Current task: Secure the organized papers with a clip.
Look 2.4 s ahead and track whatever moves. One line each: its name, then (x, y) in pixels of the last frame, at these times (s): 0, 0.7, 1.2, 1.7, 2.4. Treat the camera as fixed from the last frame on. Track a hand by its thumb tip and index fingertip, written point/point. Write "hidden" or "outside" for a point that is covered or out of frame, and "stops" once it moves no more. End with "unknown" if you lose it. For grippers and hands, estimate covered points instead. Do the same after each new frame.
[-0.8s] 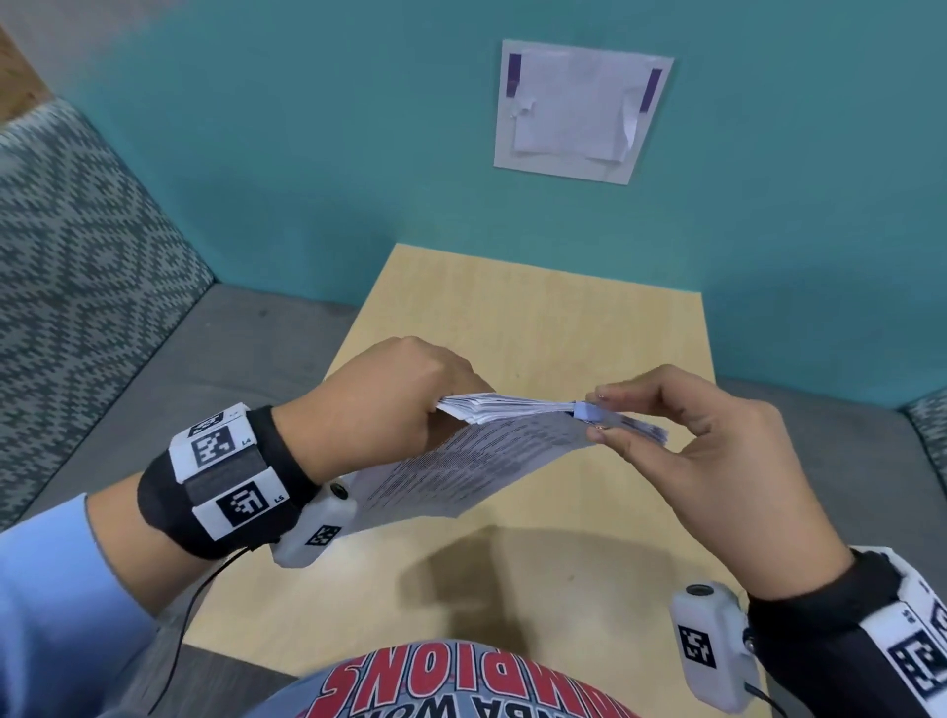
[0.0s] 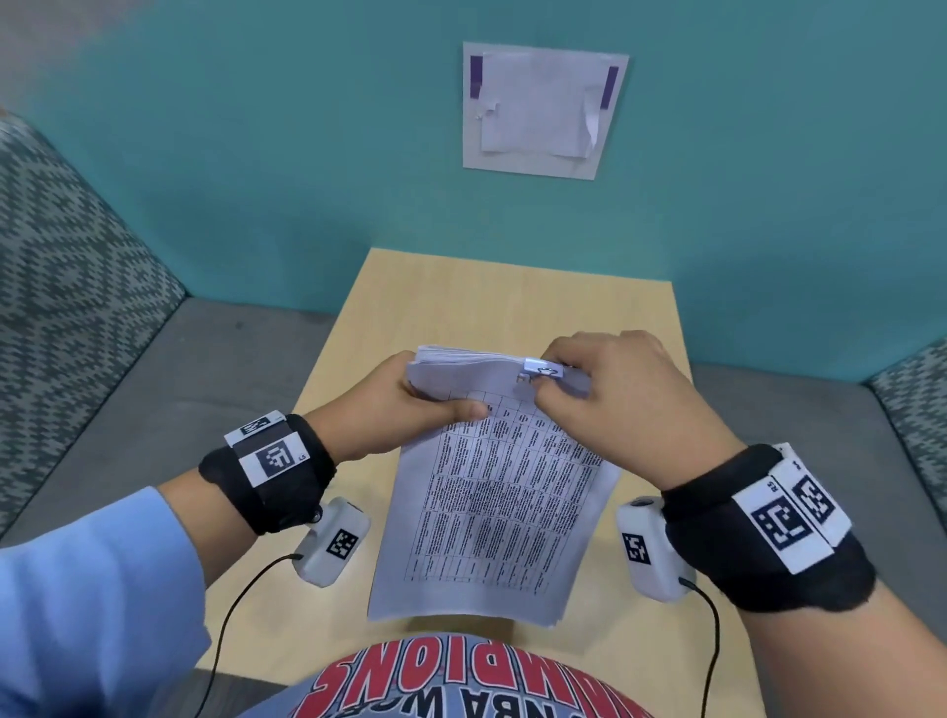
stack of printed papers: (493, 489) (484, 494) (516, 446) (495, 474) (492, 496)
light purple binder clip: (542, 369) (544, 373) (510, 297) (500, 380) (502, 407)
left hand: (481, 408)/(492, 377) (477, 415)/(489, 380) (466, 354)/(473, 327) (455, 472)/(461, 447) (435, 502)/(444, 468)
right hand: (543, 379)/(547, 397) (513, 393)/(539, 389) (589, 454)/(576, 430) (562, 526)/(557, 497) (549, 553)/(561, 531)

